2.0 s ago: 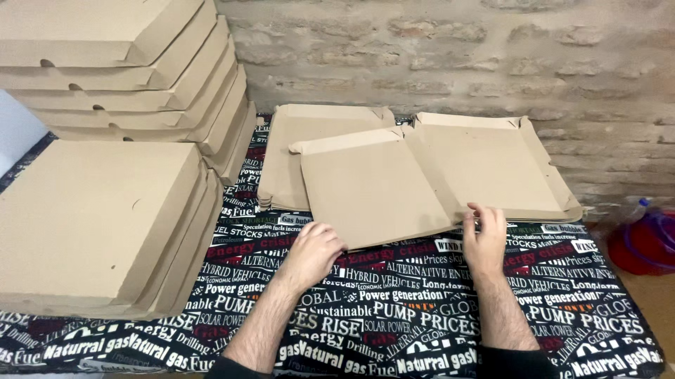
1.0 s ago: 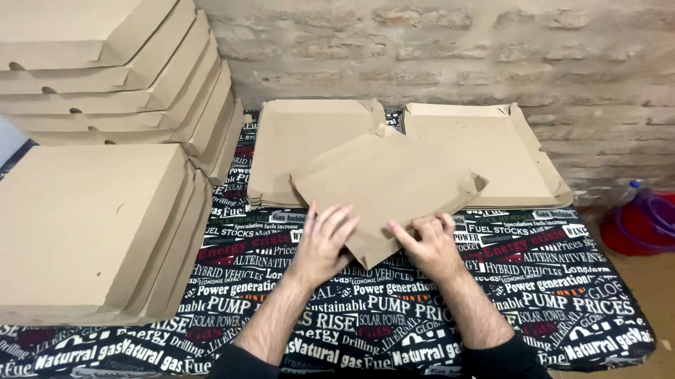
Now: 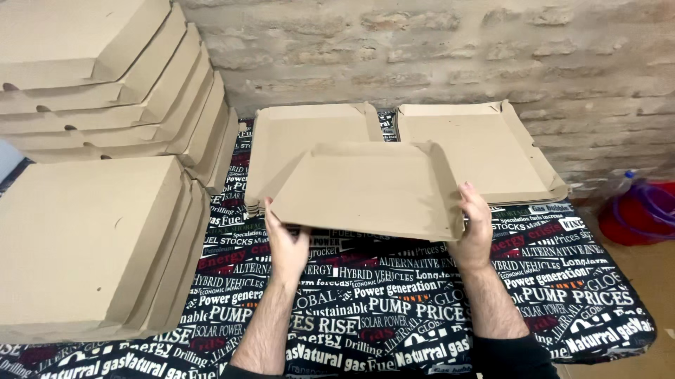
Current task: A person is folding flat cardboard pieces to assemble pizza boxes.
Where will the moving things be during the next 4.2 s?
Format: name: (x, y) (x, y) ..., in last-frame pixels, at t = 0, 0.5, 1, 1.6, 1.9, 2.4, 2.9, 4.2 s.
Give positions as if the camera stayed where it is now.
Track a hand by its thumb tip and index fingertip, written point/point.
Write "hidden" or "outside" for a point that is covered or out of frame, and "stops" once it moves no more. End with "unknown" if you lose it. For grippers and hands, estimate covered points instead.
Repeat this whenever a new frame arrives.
brown cardboard pizza box base: (369, 192) (358, 194) (375, 186) (379, 186) (378, 187) (379, 185) (380, 185) (409, 189)
left hand: (308, 227)/(267, 202) (312, 231)/(284, 197) (358, 258)/(346, 224) (355, 249)/(358, 242) (359, 253)/(366, 246) (355, 249)/(350, 245) (354, 248)/(352, 246) (341, 245)/(329, 215)
right hand: (440, 207)/(456, 203) (395, 241)/(392, 235) (385, 248)/(375, 245) (384, 247)/(372, 239) (379, 251)/(374, 247) (381, 244)/(378, 242) (380, 245)/(374, 243) (409, 223)/(404, 218)

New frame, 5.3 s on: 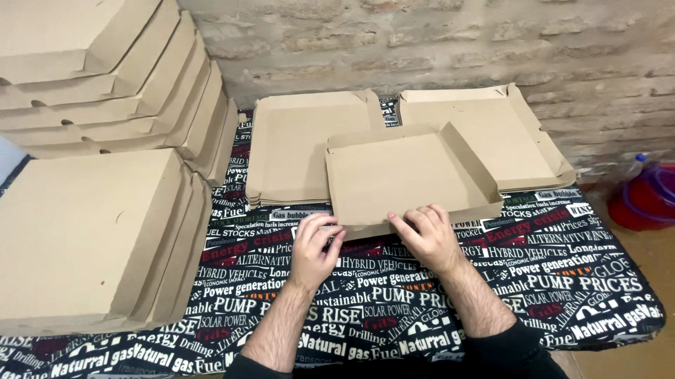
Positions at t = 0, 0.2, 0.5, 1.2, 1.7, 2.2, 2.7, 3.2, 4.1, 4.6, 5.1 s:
brown cardboard pizza box base: (406, 179) (405, 180) (396, 172) (318, 162) stops
brown cardboard pizza box lid: (485, 137) (485, 137) (485, 137) (485, 137) (485, 137) (481, 135) (472, 133) (505, 187) (506, 178) (509, 174) (499, 177)
left hand: (345, 231)/(342, 229) (343, 230)/(340, 229) (345, 243)/(334, 240) (359, 256)/(341, 264) (353, 253)/(334, 264) (354, 252)/(334, 264) (363, 254)/(344, 266) (411, 225)/(408, 217) (423, 223)/(423, 220) (409, 220)/(403, 212) (398, 206)/(381, 175)
right hand: (399, 224)/(392, 217) (398, 225)/(390, 218) (390, 218)/(388, 212) (342, 202)/(342, 193) (435, 190)/(440, 180) (454, 191)/(454, 189) (490, 177)/(489, 172) (478, 230)/(475, 224) (463, 229)/(466, 225) (562, 238)/(654, 216) (519, 216)/(538, 214)

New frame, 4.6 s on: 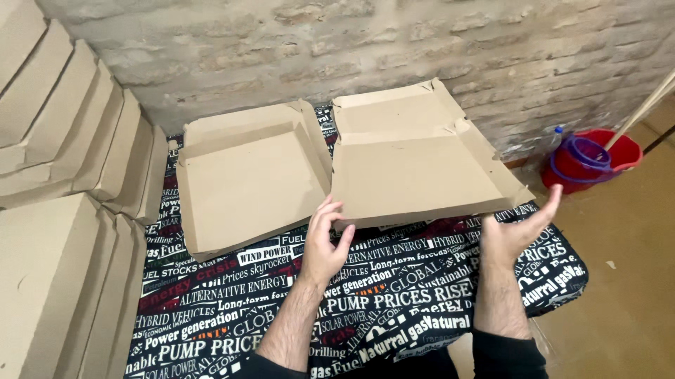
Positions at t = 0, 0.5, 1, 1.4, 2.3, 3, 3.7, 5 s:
brown cardboard pizza box lid: (422, 176) (421, 176) (412, 181) (414, 181) (418, 177) (410, 190) (421, 180) (421, 179)
left hand: (351, 228)/(346, 221) (339, 216)/(316, 188) (370, 237)/(363, 230) (365, 235)/(361, 234) (347, 223)/(337, 222) (357, 226)/(335, 189) (368, 235)/(361, 235) (371, 235)/(366, 227)
right hand: (493, 221)/(561, 190) (453, 206)/(468, 202) (417, 222)/(402, 214) (417, 221)/(403, 214) (480, 201)/(540, 186) (451, 213)/(447, 209) (421, 216)/(412, 207) (417, 221)/(411, 211)

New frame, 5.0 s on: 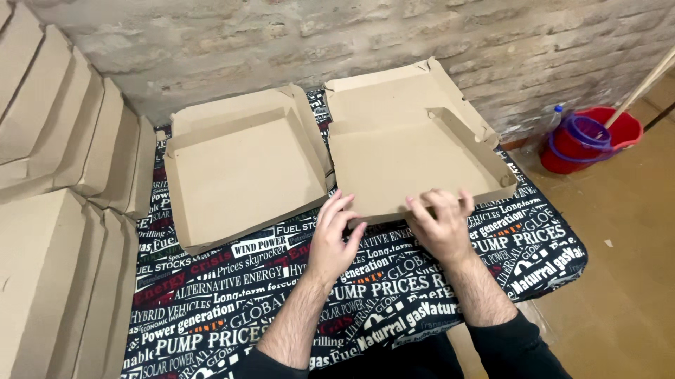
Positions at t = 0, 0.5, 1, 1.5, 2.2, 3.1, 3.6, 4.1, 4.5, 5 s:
brown cardboard pizza box base: (245, 177) (245, 177) (245, 177) (245, 177) (245, 177) (245, 177) (241, 177) (240, 180) (241, 181) (243, 192)
brown cardboard pizza box lid: (415, 165) (413, 177) (422, 163) (414, 165) (411, 167) (457, 78) (349, 63) (287, 77) (222, 108) (210, 150)
left hand: (365, 223)/(360, 215) (332, 216)/(324, 205) (372, 230)/(365, 200) (366, 225)/(362, 222) (374, 232)/(366, 221) (257, 238)/(234, 213) (217, 248)/(202, 237) (218, 250)/(206, 239) stops
right hand: (413, 208)/(406, 198) (468, 185)/(499, 168) (424, 205)/(413, 197) (413, 210)/(406, 196) (395, 231)/(408, 206) (469, 136)/(494, 124) (364, 94)/(379, 72) (305, 96)/(311, 69) (260, 128)/(252, 96) (228, 159)/(217, 137)

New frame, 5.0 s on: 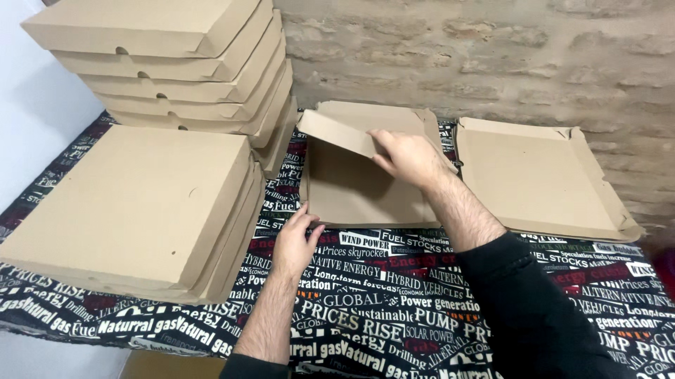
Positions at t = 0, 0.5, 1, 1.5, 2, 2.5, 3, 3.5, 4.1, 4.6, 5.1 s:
brown cardboard pizza box base: (369, 187) (341, 216) hidden hidden hidden hidden hidden hidden hidden hidden hidden
brown cardboard pizza box lid: (364, 142) (369, 160) (373, 171) (371, 174) (373, 177) (370, 163) (249, 207) (127, 200) (134, 189) stops
left hand: (322, 229)/(317, 219) (319, 225)/(288, 194) (320, 234)/(311, 196) (320, 223)/(317, 204) (311, 219)/(300, 201) (353, 220)/(328, 213) (148, 285)/(140, 282) (38, 271)/(48, 267) (95, 253)/(45, 253) (384, 218)/(385, 207) (375, 210)/(375, 200)
right hand: (376, 155)/(373, 134) (372, 210)/(357, 187) (374, 238)/(359, 211) (433, 220)/(439, 207) (440, 210)/(436, 218) (443, 215)/(434, 210) (453, 209)/(438, 223) (442, 217)/(433, 225) (431, 224)/(430, 231) (444, 221)/(445, 224) (455, 217)/(456, 223)

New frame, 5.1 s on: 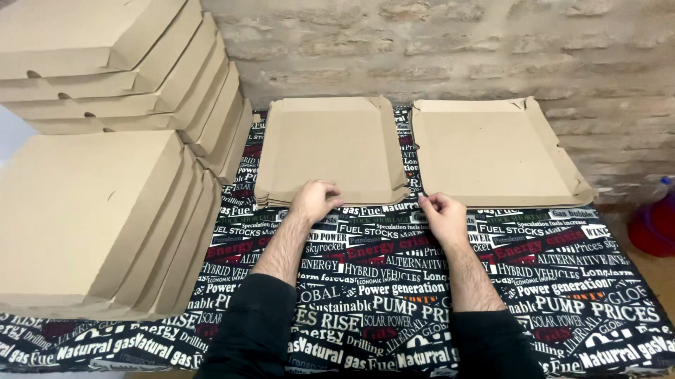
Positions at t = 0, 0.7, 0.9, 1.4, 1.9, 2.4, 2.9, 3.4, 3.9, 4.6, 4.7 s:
brown cardboard pizza box base: (331, 149) (330, 142) (328, 152) (374, 176) (389, 173) (387, 174) (373, 167) (373, 183) (366, 177) (395, 175) (396, 174)
left hand: (341, 202)/(341, 193) (338, 189)/(337, 188) (336, 191)/(335, 192) (337, 197)/(335, 192) (355, 230)/(345, 224) (355, 227)/(351, 225) (333, 214)/(327, 212) (302, 211)/(297, 213) (313, 206)/(290, 183) (346, 225)/(340, 225) (351, 227)/(346, 224)
right hand: (420, 200)/(422, 205) (426, 195)/(425, 197) (417, 197)/(419, 189) (412, 199)/(422, 180) (400, 213)/(389, 191) (392, 215)/(380, 199) (421, 202)/(429, 171) (434, 203)/(463, 167) (423, 202)/(418, 200) (387, 215)/(404, 211) (385, 217)/(401, 211)

